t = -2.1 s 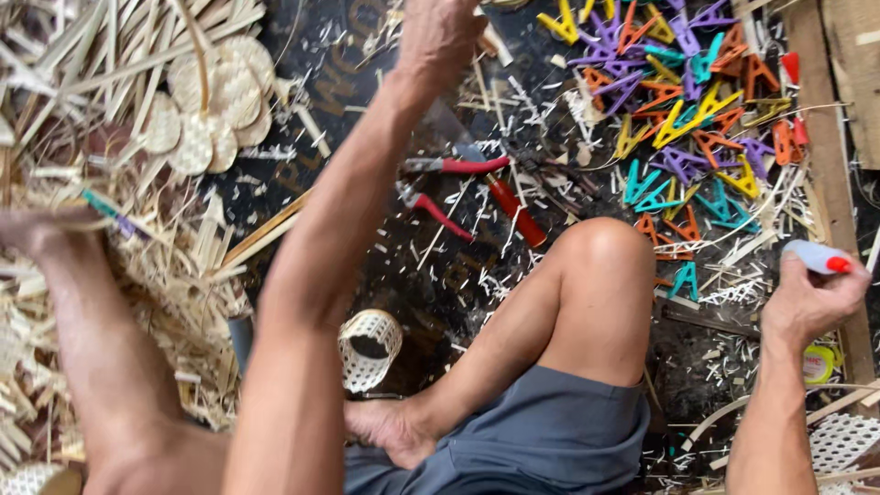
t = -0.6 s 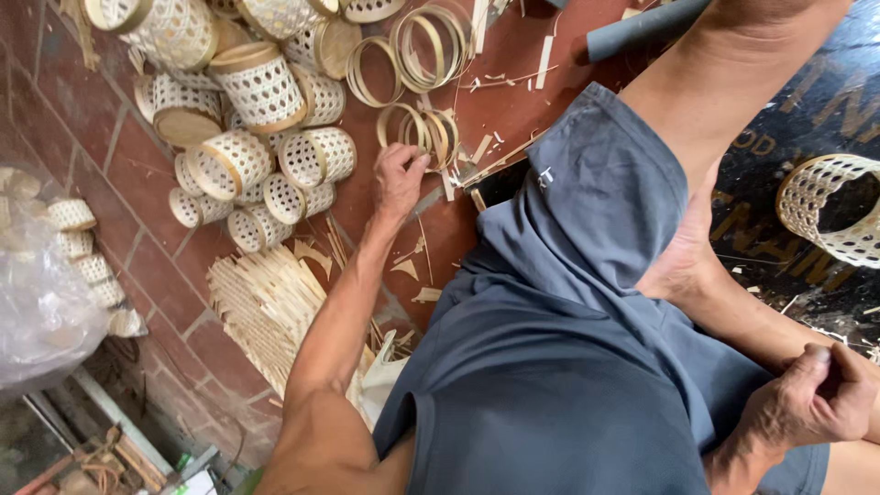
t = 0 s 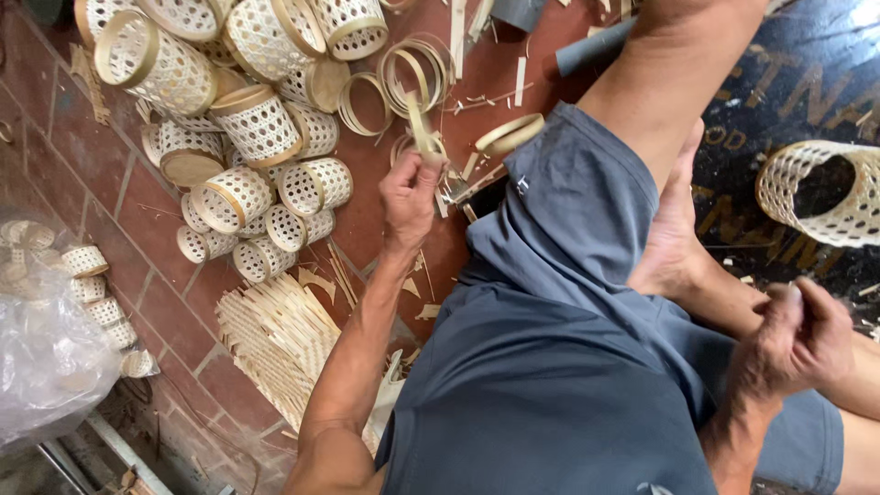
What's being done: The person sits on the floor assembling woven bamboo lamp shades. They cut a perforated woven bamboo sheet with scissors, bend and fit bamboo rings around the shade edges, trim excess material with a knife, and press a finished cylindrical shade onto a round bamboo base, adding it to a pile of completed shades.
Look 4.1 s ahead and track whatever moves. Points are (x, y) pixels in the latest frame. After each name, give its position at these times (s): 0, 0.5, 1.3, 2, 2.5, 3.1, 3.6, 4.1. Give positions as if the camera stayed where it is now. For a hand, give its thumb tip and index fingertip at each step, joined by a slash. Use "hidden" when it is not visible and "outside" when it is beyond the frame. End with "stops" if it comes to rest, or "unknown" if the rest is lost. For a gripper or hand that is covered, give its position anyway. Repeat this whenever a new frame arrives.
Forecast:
open woven bamboo cylinder shade: (822, 193) (822, 193) (822, 193) (822, 193) (822, 193) (803, 235) (789, 229) (776, 233)
bamboo rim ring: (422, 132) (730, 280) (752, 336) (713, 337) (789, 266) (839, 225) (819, 225) (800, 227)
left hand: (440, 155)/(446, 165) (650, 225)/(679, 261) (691, 271)/(722, 262) (662, 271)/(685, 273) (742, 245)/(773, 214) (803, 219)/(830, 177) (814, 194)/(837, 175) (828, 179)/(837, 194)
right hand: (788, 296)/(788, 291) (802, 333)/(765, 305) (827, 423)/(772, 387) (764, 391)/(765, 371) (841, 290)/(862, 280) outside (878, 237)/outside (860, 236)/(853, 232)

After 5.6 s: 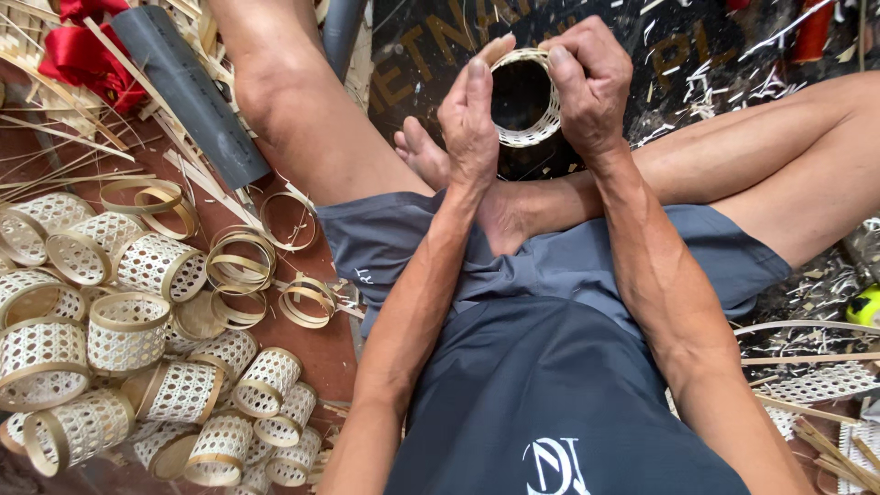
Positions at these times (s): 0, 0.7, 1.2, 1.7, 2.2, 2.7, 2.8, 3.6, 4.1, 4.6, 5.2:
open woven bamboo cylinder shade: (524, 98) (529, 95) (528, 93) (523, 96) (521, 99) (514, 92) (515, 98) (516, 94) (517, 93) (515, 91) (540, 71)
bamboo rim ring: (521, 91) (527, 93) (528, 90) hidden hidden hidden hidden hidden hidden hidden (576, 64)
left hand: (477, 61)/(505, 38) (496, 124)/(480, 88) (501, 129)/(481, 92) (494, 57)/(502, 21) (495, 69)/(495, 49) (500, 44)/(499, 46) (499, 43)/(493, 56) (506, 27)/(500, 34) (511, 22)/(502, 31) (506, 27)/(500, 36) (549, 59)/(582, 39)
right hand: (556, 46)/(548, 54) (570, 103)/(577, 95) (561, 110)/(566, 87) (530, 50)/(540, 2) (543, 55)/(548, 36) (510, 49)/(491, 42) (502, 35)/(503, 32) (513, 27)/(518, 25) (517, 22)/(524, 13) (512, 29)/(515, 27) (604, 37)/(587, 26)

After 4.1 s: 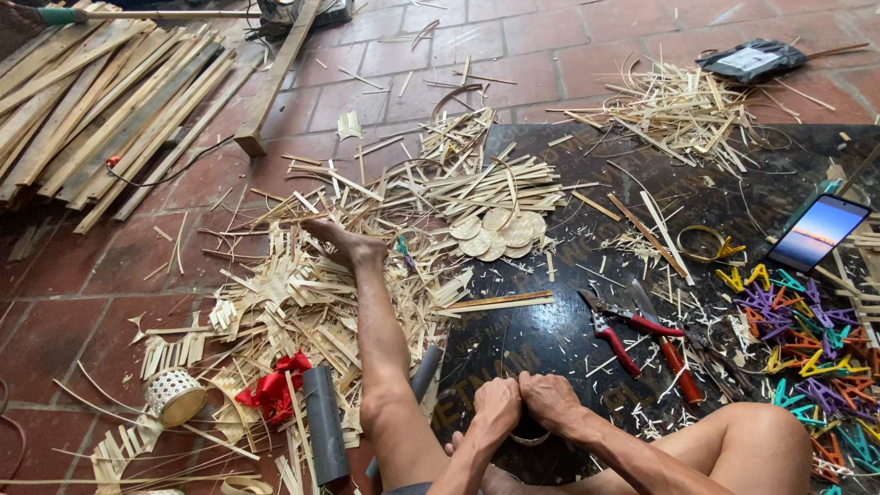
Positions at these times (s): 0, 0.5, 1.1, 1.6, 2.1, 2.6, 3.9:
open woven bamboo cylinder shade: (528, 422) (527, 422) (537, 406) (532, 417) (534, 427) stops
left hand: (519, 385)/(515, 390) (517, 387)/(515, 393) (540, 399)/(555, 390) (519, 391)/(522, 387) (519, 395)/(519, 402) (521, 397)/(519, 404) (511, 440)/(507, 439)
right hand: (521, 383)/(524, 379) (520, 387)/(521, 387) (566, 389)/(558, 386) (528, 389)/(530, 386) (530, 395)/(532, 393) (527, 405)/(534, 406) (556, 435)/(561, 433)

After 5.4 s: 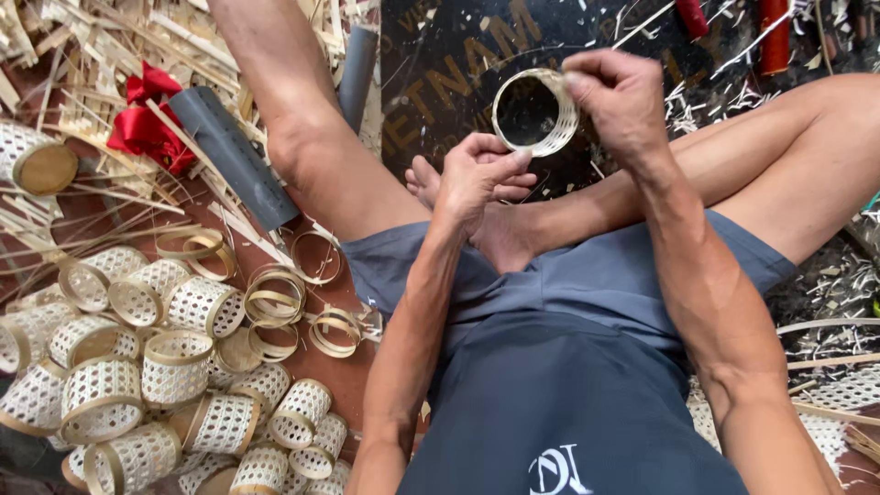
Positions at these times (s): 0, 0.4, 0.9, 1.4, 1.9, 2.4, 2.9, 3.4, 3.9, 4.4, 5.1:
open woven bamboo cylinder shade: (535, 113) (540, 109) (533, 107) (534, 104) (532, 98) (533, 101) (534, 114) (534, 108) (535, 103) (534, 89) (526, 84)
left hand: (517, 148)/(505, 145) (510, 127)/(503, 126) (513, 119)/(490, 107) (503, 67)/(506, 56) (518, 54)/(515, 63) (517, 61)/(512, 72) (507, 70)/(502, 79) (511, 68)/(505, 80) (510, 64)/(500, 78) (505, 61)/(500, 67) (497, 104)/(485, 91)
right hand: (569, 77)/(567, 68) (572, 103)/(573, 88) (562, 100)/(570, 67) (558, 63)/(558, 46) (548, 59)/(556, 56) (543, 60)/(557, 66) (531, 75)/(534, 62) (547, 77)/(553, 66) (555, 113)/(563, 88) (542, 120)/(563, 65) (550, 112)/(562, 70)

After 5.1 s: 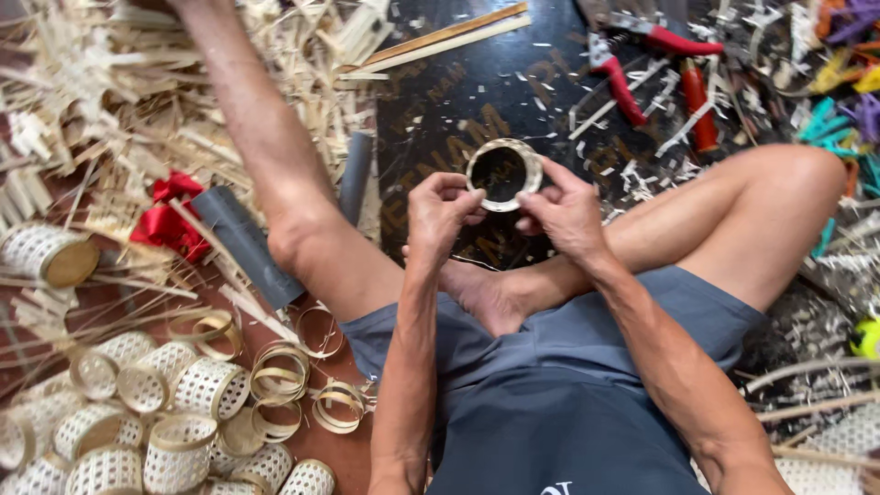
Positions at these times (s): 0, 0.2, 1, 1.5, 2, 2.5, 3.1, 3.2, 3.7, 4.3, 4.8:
narrow grey plastic pipe: (355, 177) (355, 177) (357, 138) (454, 235) (486, 268) (486, 275) (349, 144) (349, 130) (350, 149) stops
orange-brown bamboo strip: (447, 33) (447, 33) (516, 33) (623, 91) (624, 250) (627, 286) (497, 228) (489, 224) (556, 163) (595, 183) (570, 223)
red-handled knife: (693, 77) (693, 77) (693, 77) (693, 77) (693, 77) (693, 77) (693, 77) (693, 77) (693, 77) (687, 127) (692, 76)
left hand: (481, 190)/(470, 179) (444, 192)/(428, 180) (376, 153)/(351, 132) (441, 204)/(455, 200) (458, 262)/(500, 258) (448, 266)/(492, 255) (355, 118)/(317, 100) (372, 135)/(353, 124) (558, 153)/(566, 129) (591, 168)/(590, 135) (561, 217)/(561, 194)
right hand: (527, 194)/(534, 160) (543, 95)/(543, 98) (552, 49)/(558, 52) (605, 108)/(596, 107) (566, 254)/(558, 251) (548, 280)/(539, 279) (482, 226)/(477, 207) (482, 236)/(474, 216) (649, 19)/(685, 17) (640, 71)/(641, 68) (665, 69)/(648, 76)

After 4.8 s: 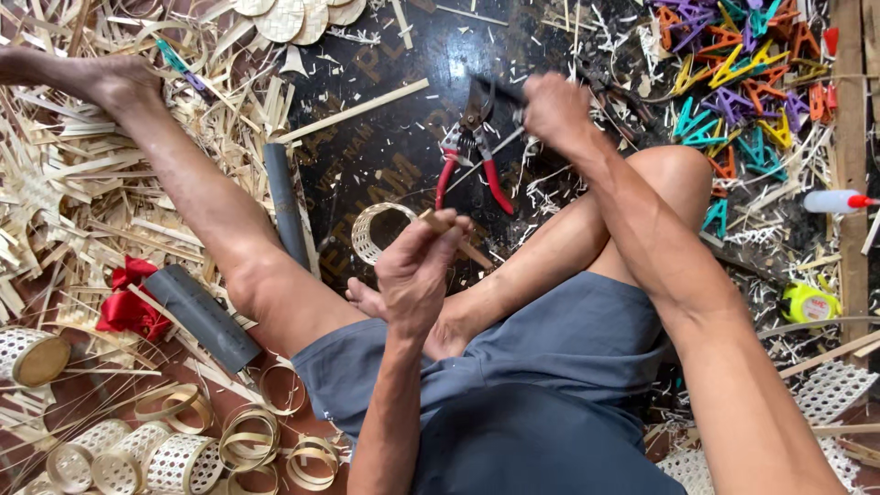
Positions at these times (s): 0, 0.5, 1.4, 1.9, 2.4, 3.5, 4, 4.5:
narrow grey plastic pipe: (285, 203) (285, 203) (285, 203) (285, 203) (285, 203) (285, 203) (285, 203) (282, 184)
orange-brown bamboo strip: (455, 238) (507, 211) (500, 244) (516, 261) (489, 206) (408, 122) (419, 107) (508, 99)
red-handled knife: (529, 99) (559, 238) (546, 282) (540, 291) (520, 213) (507, 227) (543, 131) (543, 131)
left hand: (451, 234)/(449, 214) (507, 222)/(506, 201) (512, 253)/(512, 235) (490, 251)/(494, 239) (493, 221)/(489, 212) (437, 209)/(443, 205) (389, 178)/(394, 181) (303, 182)/(263, 171)
right hand: (543, 94)/(532, 102) (573, 232)/(538, 193) (559, 307)/(541, 241) (537, 314)/(498, 222) (516, 254)/(518, 201) (491, 195)/(473, 157) (466, 81)/(468, 71) (532, 75)/(521, 79)

